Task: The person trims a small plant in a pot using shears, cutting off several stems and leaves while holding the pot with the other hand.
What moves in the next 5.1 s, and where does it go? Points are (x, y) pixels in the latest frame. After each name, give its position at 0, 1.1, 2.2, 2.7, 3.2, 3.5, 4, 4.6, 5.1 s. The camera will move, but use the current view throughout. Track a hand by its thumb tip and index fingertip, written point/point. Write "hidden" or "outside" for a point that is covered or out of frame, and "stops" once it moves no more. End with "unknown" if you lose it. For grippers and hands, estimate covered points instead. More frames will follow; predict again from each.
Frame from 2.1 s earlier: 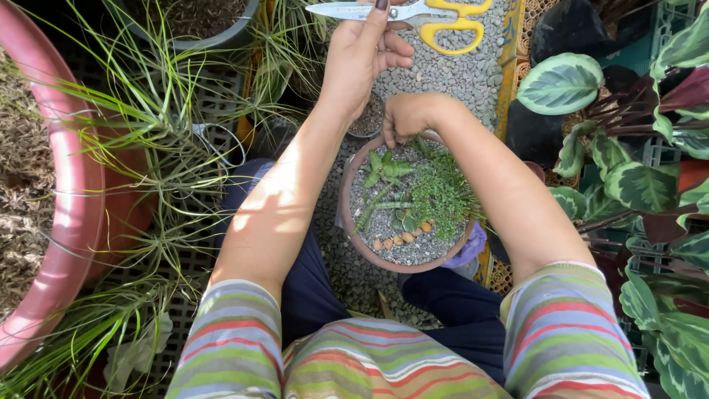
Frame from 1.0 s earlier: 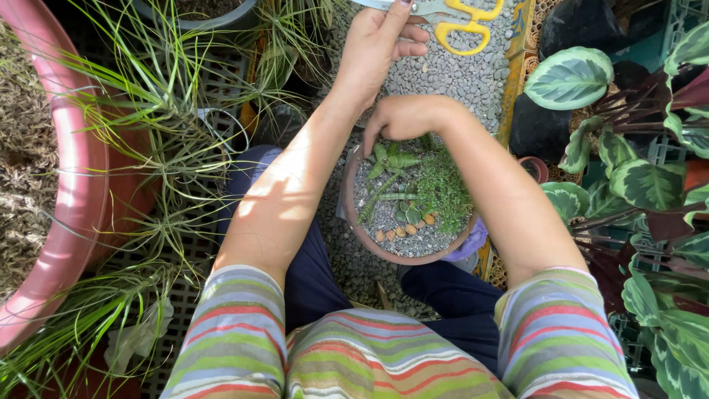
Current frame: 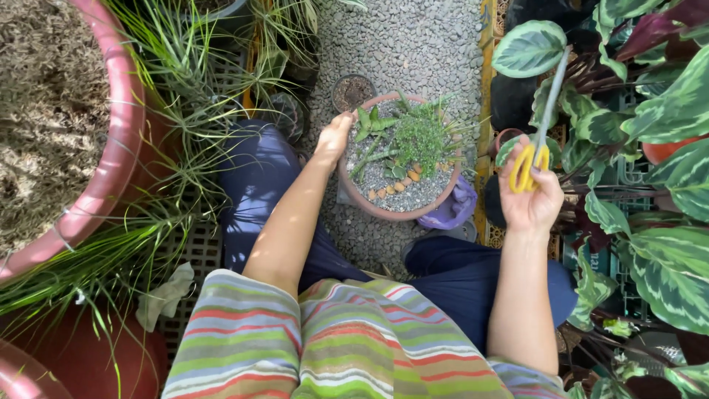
yellow-handled scissors: (541, 135) (497, 111) (397, 72) (380, 72) (380, 79) (376, 77) (398, 71) (396, 72) (402, 73)
left hand: (353, 117)/(353, 114) (353, 126)/(346, 95) (332, 112)/(335, 104) (337, 108)/(349, 102) (336, 113)/(348, 105) (335, 110)/(348, 103) (339, 113)/(345, 105) (337, 104)/(335, 96) (339, 94)/(339, 89)
right hand: (532, 171)/(532, 140) (501, 138)/(510, 115) (409, 47)/(408, 41) (397, 46)/(394, 42) (393, 52)/(389, 46) (391, 50)/(387, 44) (411, 43)/(409, 35) (408, 46)/(403, 43) (423, 52)/(420, 48)

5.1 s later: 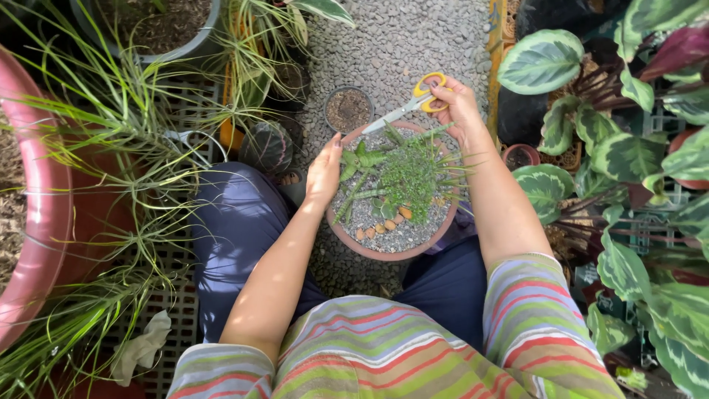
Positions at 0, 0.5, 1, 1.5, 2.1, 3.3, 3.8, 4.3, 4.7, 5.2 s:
yellow-handled scissors: (409, 106) (475, 128) (486, 260) (444, 220) (442, 217) (420, 223) stops
left hand: (338, 142)/(339, 133) (342, 146)/(341, 136) (320, 144)/(323, 133) (348, 180)/(361, 175) (380, 177)/(381, 174) (383, 182)/(382, 181) (386, 183)/(381, 182) (386, 195)/(385, 180) stops
right hand: (432, 85)/(429, 80) (500, 135)/(505, 134) (518, 279)/(529, 265) (457, 241)/(473, 235) (458, 238)/(473, 233) (435, 243)/(450, 242) (437, 252)/(452, 248) (441, 246)/(458, 241) (439, 242)/(456, 235) (435, 242)/(454, 237)

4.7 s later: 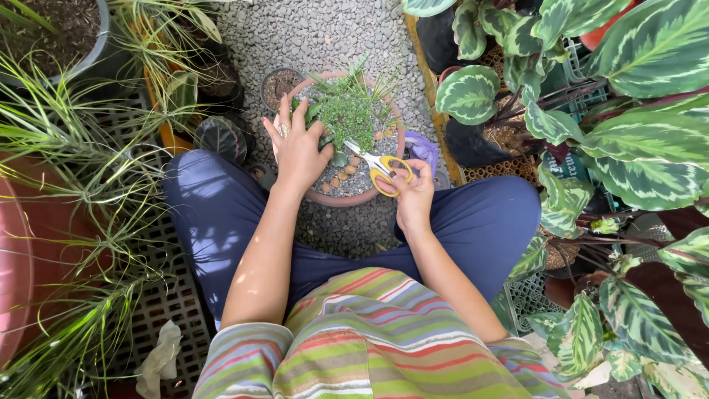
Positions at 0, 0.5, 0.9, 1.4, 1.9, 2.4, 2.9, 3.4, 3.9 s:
yellow-handled scissors: (374, 163) (371, 164) (369, 163) (373, 165) (379, 172) (389, 158) (390, 151) (385, 146) (382, 139)
left hand: (330, 149)/(322, 138) (330, 146)/(323, 138) (330, 144)/(322, 140) (334, 143)/(324, 138) (335, 144)/(323, 141) (292, 92)/(299, 86) (329, 92)/(334, 81) (324, 93)/(335, 90) (323, 94)/(331, 91)
right hand: (394, 175)/(408, 163) (391, 176)/(406, 165) (379, 179)/(383, 159) (390, 173)/(378, 155) (397, 193)/(386, 173) (398, 163)/(383, 143) (389, 173)/(384, 153) (391, 171)/(391, 149) (383, 160)/(382, 132)

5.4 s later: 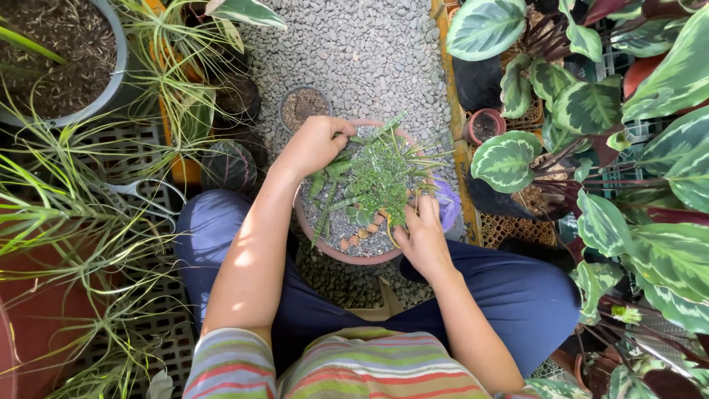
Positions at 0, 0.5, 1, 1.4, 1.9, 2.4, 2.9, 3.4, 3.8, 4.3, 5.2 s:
yellow-handled scissors: (403, 205) (407, 197) (428, 233) (497, 125) (439, 139) (442, 154) (446, 153) (440, 157) (435, 154) (411, 132) (434, 157)
left hand: (344, 147)/(355, 144) (348, 145)/(358, 141) (347, 148)/(353, 144) (353, 143)/(361, 138) (351, 143)/(355, 139) (349, 146)/(352, 142) (345, 143)/(352, 140) (345, 143)/(351, 141) (347, 131)/(350, 135) (330, 124)/(331, 121) (330, 128)/(335, 121)
right hand: (400, 226)/(404, 213) (400, 226)/(405, 207) (438, 259)/(428, 225) (492, 157)/(499, 118) (439, 133)/(447, 140) (440, 150)/(454, 154) (443, 153)/(455, 157) (437, 152)/(449, 159) (440, 153)/(450, 163) (411, 131)/(427, 133) (439, 160)/(441, 165)

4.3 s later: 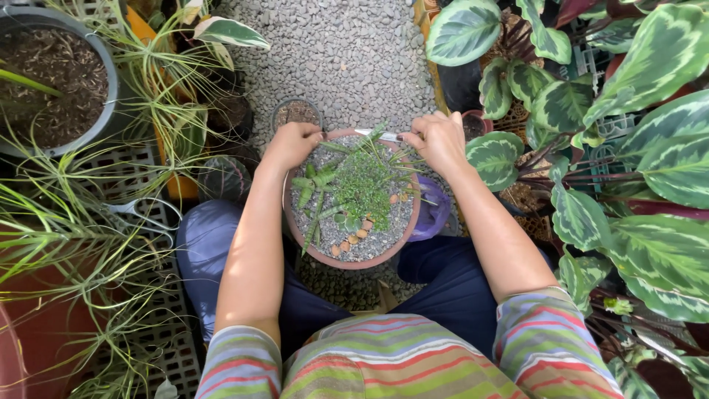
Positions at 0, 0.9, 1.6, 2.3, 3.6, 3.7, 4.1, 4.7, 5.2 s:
yellow-handled scissors: (401, 137) (426, 161) (436, 194) (426, 229) (293, 216) (293, 223) (293, 215) (316, 198) (312, 210)
left hand: (320, 135)/(321, 131) (321, 138)/(325, 130) (325, 135)/(322, 130) (322, 128)/(321, 132) (297, 187)/(315, 198) (300, 194)/(323, 205) (300, 185)/(322, 198) (315, 164)/(338, 172) (306, 174)/(330, 179)
right hand: (401, 137)/(417, 137) (431, 164)/(433, 169) (444, 197)/(446, 204) (433, 234)/(441, 252) (404, 190)/(402, 188) (400, 185)/(398, 184) (400, 186)/(402, 191) (441, 195)/(438, 187) (405, 202)/(398, 203)

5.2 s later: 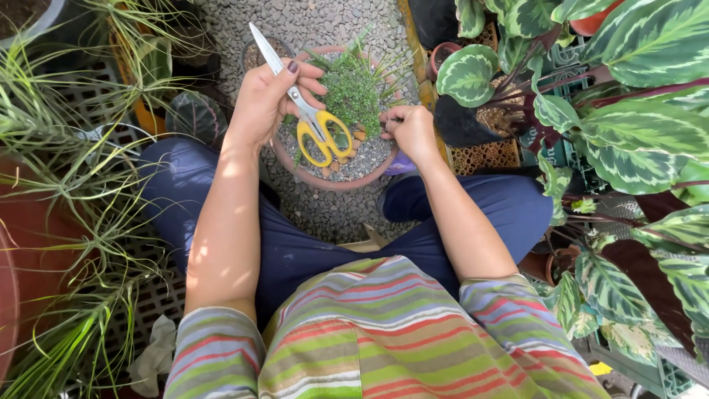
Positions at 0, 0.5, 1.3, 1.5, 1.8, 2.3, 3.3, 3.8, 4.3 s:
yellow-handled scissors: (305, 107) (307, 111) (396, 119) (410, 133) (366, 143) (371, 148) (381, 146) (382, 142) (379, 148)
left hand: (297, 64)/(319, 76) (304, 72)/(323, 79) (391, 121)/(391, 86) (340, 181)/(342, 154) (325, 171)/(301, 138) (324, 171)/(305, 138) (331, 185)/(321, 146) (331, 186)/(336, 155) (328, 184)/(313, 147)
right hand: (387, 120)/(381, 122) (359, 151)/(351, 147) (408, 124)/(400, 113) (425, 141)/(422, 132) (376, 144)/(378, 143) (382, 146)/(386, 144) (386, 141)/(393, 142) stops

